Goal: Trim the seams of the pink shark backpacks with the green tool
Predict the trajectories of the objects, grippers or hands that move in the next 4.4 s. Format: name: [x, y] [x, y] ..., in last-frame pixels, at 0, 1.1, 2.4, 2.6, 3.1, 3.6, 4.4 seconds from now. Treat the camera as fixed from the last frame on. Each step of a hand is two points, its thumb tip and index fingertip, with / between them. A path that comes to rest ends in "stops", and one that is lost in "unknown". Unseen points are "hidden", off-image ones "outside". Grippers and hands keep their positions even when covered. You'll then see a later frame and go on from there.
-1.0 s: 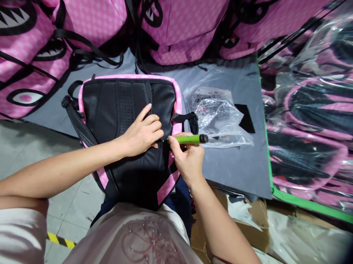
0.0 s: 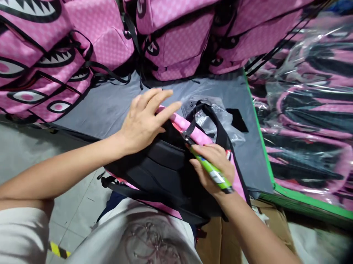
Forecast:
green pen-shaped trimming tool: [211, 169] [201, 152] [183, 142] [188, 143] [185, 142] stops
pink shark backpack with black back panel: [168, 169] [176, 163] [169, 161] stops
left hand: [168, 130]/[179, 114] [173, 135]/[190, 110] [170, 130]/[183, 109] stops
right hand: [187, 158]/[187, 150] [187, 149]/[187, 138] [180, 143]/[171, 139] [176, 146]/[172, 139] [181, 143]/[174, 141] stops

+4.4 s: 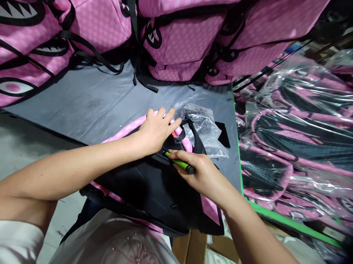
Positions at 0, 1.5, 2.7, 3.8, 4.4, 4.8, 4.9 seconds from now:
green pen-shaped trimming tool: [179, 162] [177, 169] [163, 154] [164, 150] [163, 153] [161, 151] [164, 154]
pink shark backpack with black back panel: [156, 178] [172, 198] [166, 188] [169, 184] stops
left hand: [164, 140]/[181, 119] [145, 138]/[183, 119] [142, 135]/[162, 103] [144, 134]/[162, 105] stops
right hand: [175, 163]/[165, 158] [173, 170]/[169, 166] [156, 154]/[153, 146] [159, 152]/[155, 144] stops

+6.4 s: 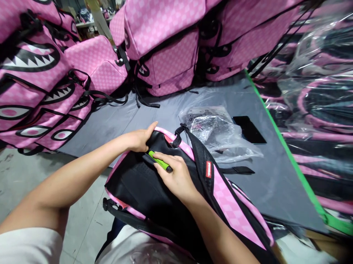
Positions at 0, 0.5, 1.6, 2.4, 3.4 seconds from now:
green pen-shaped trimming tool: [160, 161] [157, 159] hidden [219, 193] [159, 155]
pink shark backpack with black back panel: [179, 194] [173, 192] [175, 192] [174, 223] [169, 207]
left hand: [146, 149]/[156, 122] [146, 147]/[155, 121] [147, 147]/[156, 122] [179, 176]/[179, 180] [138, 162]/[129, 149]
right hand: [158, 163]/[153, 155] [155, 163]/[151, 155] [224, 153]/[221, 153] [198, 185]/[192, 186] [158, 156]/[155, 153]

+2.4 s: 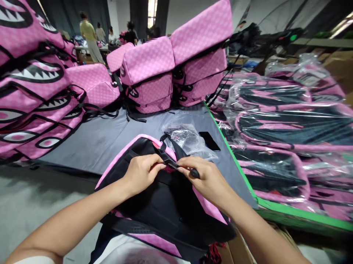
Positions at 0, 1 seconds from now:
green pen-shaped trimming tool: [189, 172] [149, 156]
left hand: [165, 164]/[165, 169] [132, 162]/[123, 152]
right hand: [177, 168]/[173, 171] [149, 156]/[145, 155]

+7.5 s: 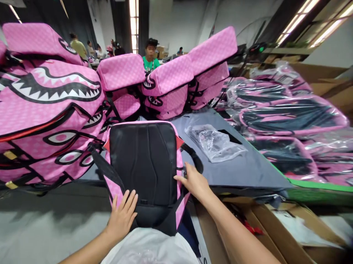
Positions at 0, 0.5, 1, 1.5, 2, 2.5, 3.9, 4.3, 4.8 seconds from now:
green pen-shaped trimming tool: hidden [177, 175] [175, 167] [190, 164] [178, 165] [178, 161] stops
pink shark backpack with black back panel: [143, 172] [136, 167] [139, 166] [140, 163] [136, 163] [135, 160] [137, 160] [136, 161] [142, 165]
left hand: [137, 214]/[139, 199] [173, 158]/[164, 153] [164, 153]/[157, 147] [160, 156]/[159, 148] [159, 159]/[160, 154] [160, 159]/[160, 158] stops
right hand: [176, 175]/[179, 167] [171, 175]/[175, 171] [167, 168]/[172, 166] [179, 151]/[177, 154] [168, 159]/[170, 158] [168, 154]/[168, 160] stops

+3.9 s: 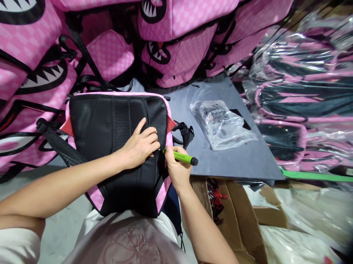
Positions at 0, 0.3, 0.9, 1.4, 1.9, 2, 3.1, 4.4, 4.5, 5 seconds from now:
green pen-shaped trimming tool: [181, 156] [180, 158] [180, 158] [176, 164] [170, 173] [168, 175] [183, 167] [159, 151] stops
pink shark backpack with black back panel: [120, 150] [119, 152] [127, 156] [131, 152] [132, 189] [139, 202] [141, 178] [140, 170] stops
left hand: [153, 149]/[153, 149] [154, 149]/[154, 148] [155, 151]/[154, 147] [154, 150]/[157, 141] [148, 166]/[147, 156] [132, 146]/[141, 125] [144, 141]/[159, 114] [146, 138]/[161, 111] stops

